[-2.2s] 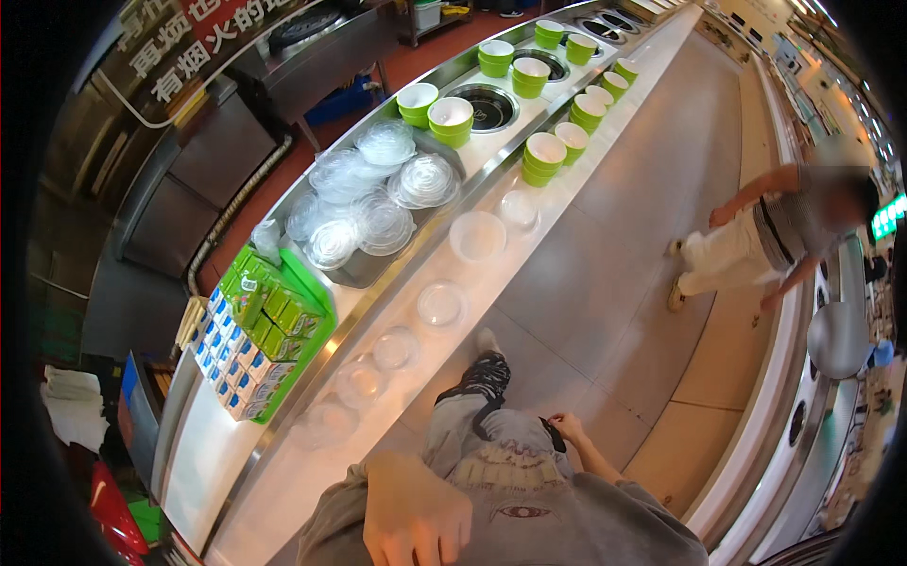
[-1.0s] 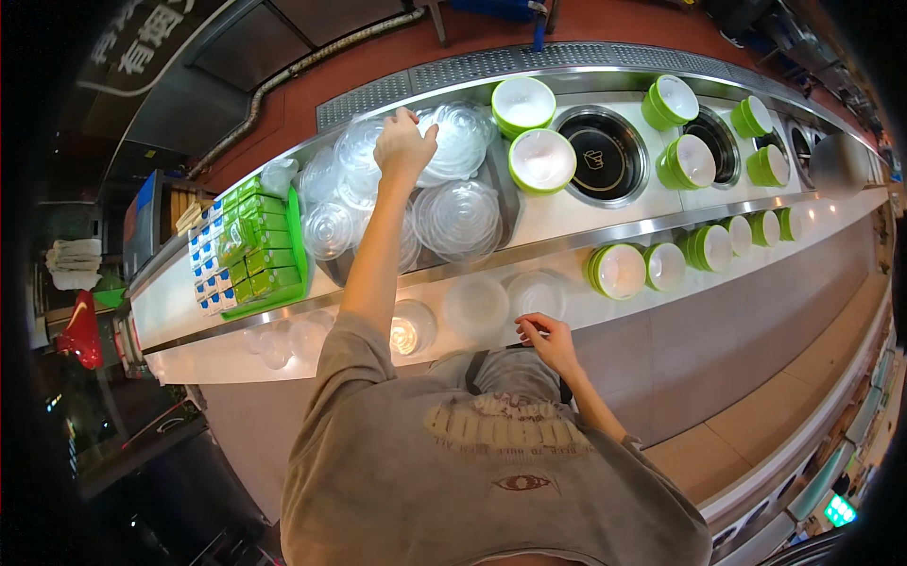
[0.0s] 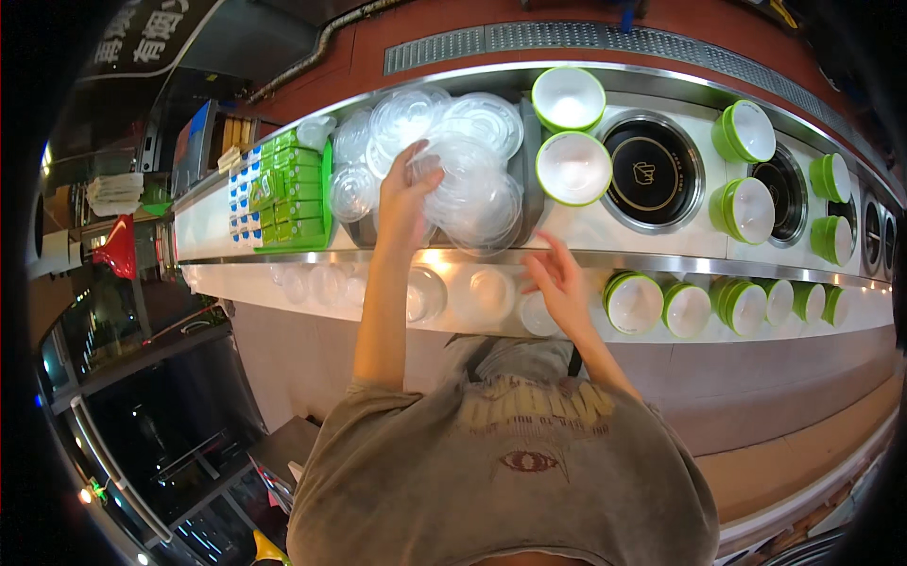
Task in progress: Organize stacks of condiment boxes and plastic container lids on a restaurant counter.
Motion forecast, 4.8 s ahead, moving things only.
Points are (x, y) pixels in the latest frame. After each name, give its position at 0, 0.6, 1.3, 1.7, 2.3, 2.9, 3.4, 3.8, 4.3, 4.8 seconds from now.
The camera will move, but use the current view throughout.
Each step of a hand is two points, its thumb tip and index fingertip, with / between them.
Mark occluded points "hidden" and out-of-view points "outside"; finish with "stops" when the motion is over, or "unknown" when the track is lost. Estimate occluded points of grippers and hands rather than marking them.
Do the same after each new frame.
stack of clear plastic lids: (453, 180) (398, 264) (343, 302) (345, 303) (352, 306) (437, 304) (471, 303) (484, 298) (483, 288) (466, 294)
small bunch of clear plastic lids: (407, 207) (407, 207) (407, 207) (407, 207) (407, 207) (407, 207) (408, 201) (411, 194) (405, 228) (439, 295)
left hand: (441, 176)/(422, 142) (390, 285)/(381, 230) (314, 282)/(341, 259) (325, 298)/(335, 265) (345, 304)/(342, 268) (409, 279)/(410, 258) (407, 200)/(387, 166) (412, 193)/(389, 153) (403, 241)/(379, 211) (438, 299)/(420, 260)
right hand: (529, 264)/(533, 235) (414, 285)/(438, 245) (370, 323)/(348, 300) (364, 318)/(369, 296) (360, 322)/(383, 288) (452, 314)/(475, 293) (491, 312)/(502, 292) (502, 303)/(510, 284) (498, 289)/(511, 266) (483, 300)/(493, 264)

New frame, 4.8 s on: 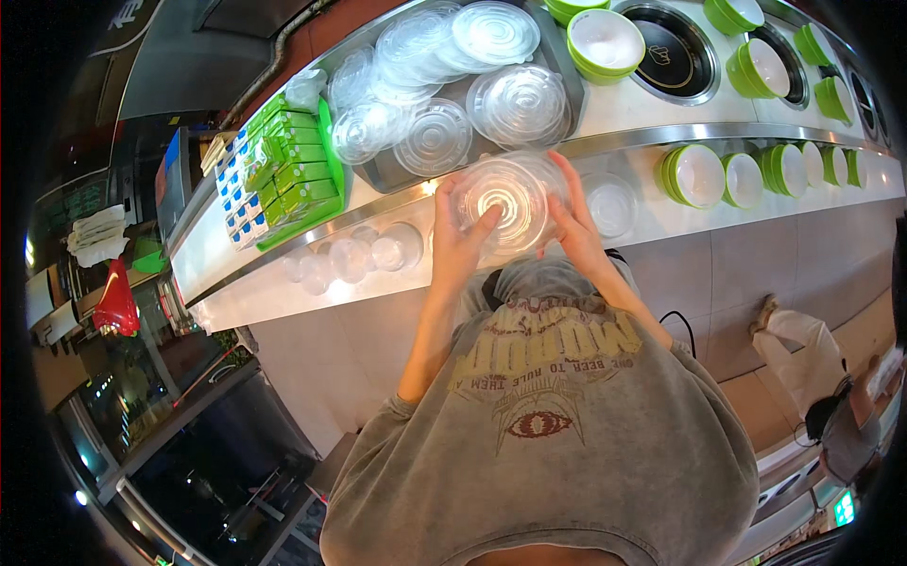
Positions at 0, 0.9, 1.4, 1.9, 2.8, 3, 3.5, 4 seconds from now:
stack of clear plastic lids: (530, 195) (525, 222) (499, 270) (534, 228) (585, 195) (579, 194) (568, 194) (554, 200)
clear round plastic lid: (519, 103) (519, 103) (519, 103) (519, 103) (497, 109) (499, 147) (517, 180) hidden
left hand: (501, 207)/(466, 174) (508, 226)/(488, 190) (455, 286)/(461, 197) (499, 225)/(510, 184) (487, 116)/(460, 108) (489, 152)/(476, 143) (502, 200)/(501, 168) (513, 218)/(520, 188)
right hand: (553, 195)/(548, 161) (548, 219)/(557, 184) (512, 287)/(527, 248) (539, 247)/(566, 204) (602, 198)/(607, 179) (601, 198)/(597, 172) (593, 196)/(576, 171) unknown

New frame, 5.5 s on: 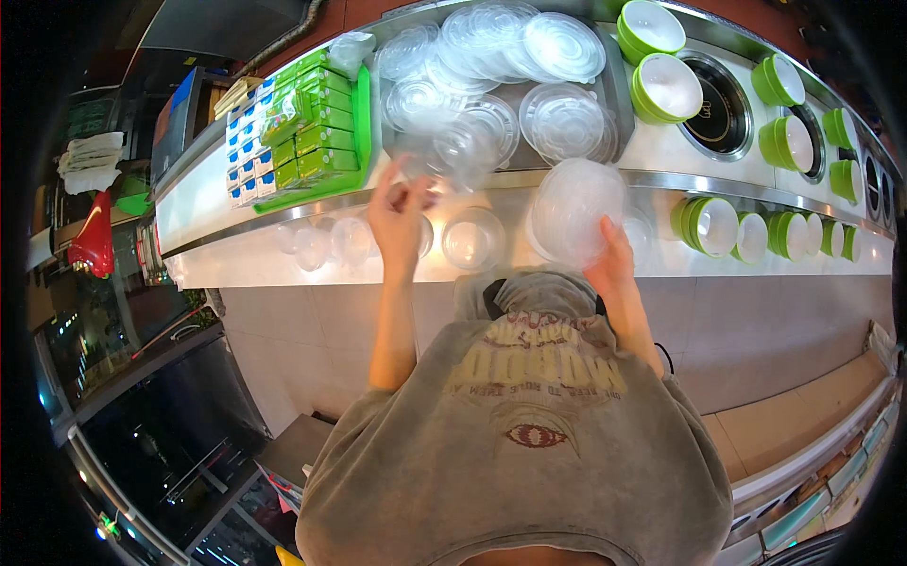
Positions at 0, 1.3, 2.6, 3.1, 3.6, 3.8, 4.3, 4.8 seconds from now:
stack of clear plastic lids: (578, 212) (587, 210) (569, 200) (536, 221) (524, 230) (495, 233) (505, 224) (497, 249)
clear round plastic lid: (410, 54) (414, 55) (462, 138) (460, 212) (461, 219) hidden hidden hidden
left hand: (422, 178)/(409, 159) (393, 64)/(380, 77) (426, 151)/(424, 152) (432, 212)/(435, 237) (466, 240)/(453, 228) (442, 239)/(443, 213) (404, 179)/(422, 182) (420, 114)/(416, 119)
right hand: (605, 218)/(589, 194) (615, 216)/(597, 195) (605, 207)/(580, 187) (568, 222)/(546, 199) (551, 234)/(537, 196) (533, 234)/(521, 199) (530, 228)/(514, 211) (519, 259)/(518, 236)

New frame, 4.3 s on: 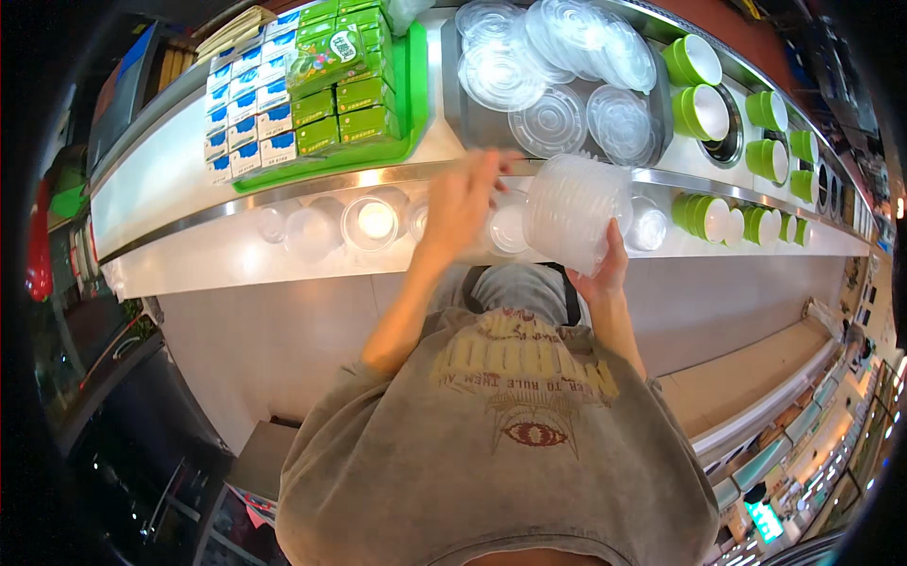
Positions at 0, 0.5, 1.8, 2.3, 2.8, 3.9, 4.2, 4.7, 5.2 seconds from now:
stack of clear plastic lids: (577, 212) (564, 235) (576, 212) (570, 214) (559, 160) (567, 177) (607, 227) (633, 239) (637, 217)
clear round plastic lid: (488, 24) (488, 24) (488, 24) (465, 12) (496, 125) hidden hidden hidden hidden
small bunch of clear plastic lids: (574, 25) (574, 25) (574, 25) (574, 25) (574, 25) (574, 25) (574, 25) (574, 25) (543, 15)
left hand: (499, 159)/(505, 164) (474, 87)/(462, 91) (470, 39)/(452, 38) (451, 22)/(424, 18) (476, 142)/(471, 122) (522, 165)/(519, 135) (586, 84)/(580, 73) (619, 33)/(595, 13) outside
right hand: (614, 219)/(578, 199) (599, 247)/(578, 223) (607, 220)/(577, 196) (606, 227)/(573, 201) (603, 176)/(571, 151) (604, 190)/(574, 170) (639, 242)/(615, 219) (662, 256)/(637, 235) (669, 228)/(642, 211)

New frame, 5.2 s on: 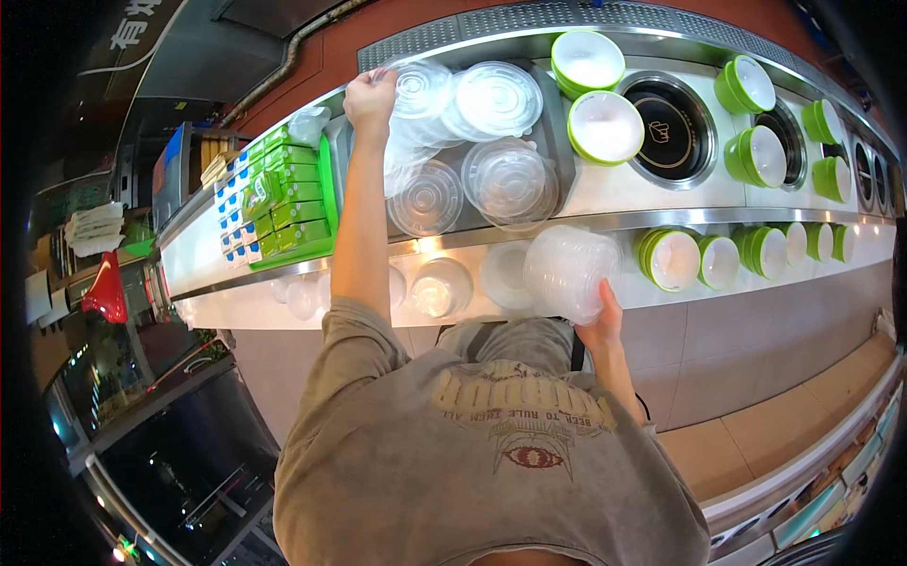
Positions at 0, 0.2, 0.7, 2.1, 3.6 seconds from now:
stack of clear plastic lids: (570, 272) (566, 269) hidden (426, 257) (337, 134)
left hand: (403, 68)/(392, 68) (408, 79)/(380, 80) (422, 90)/(377, 78) (364, 268)/(376, 240) (329, 170)/(332, 159)

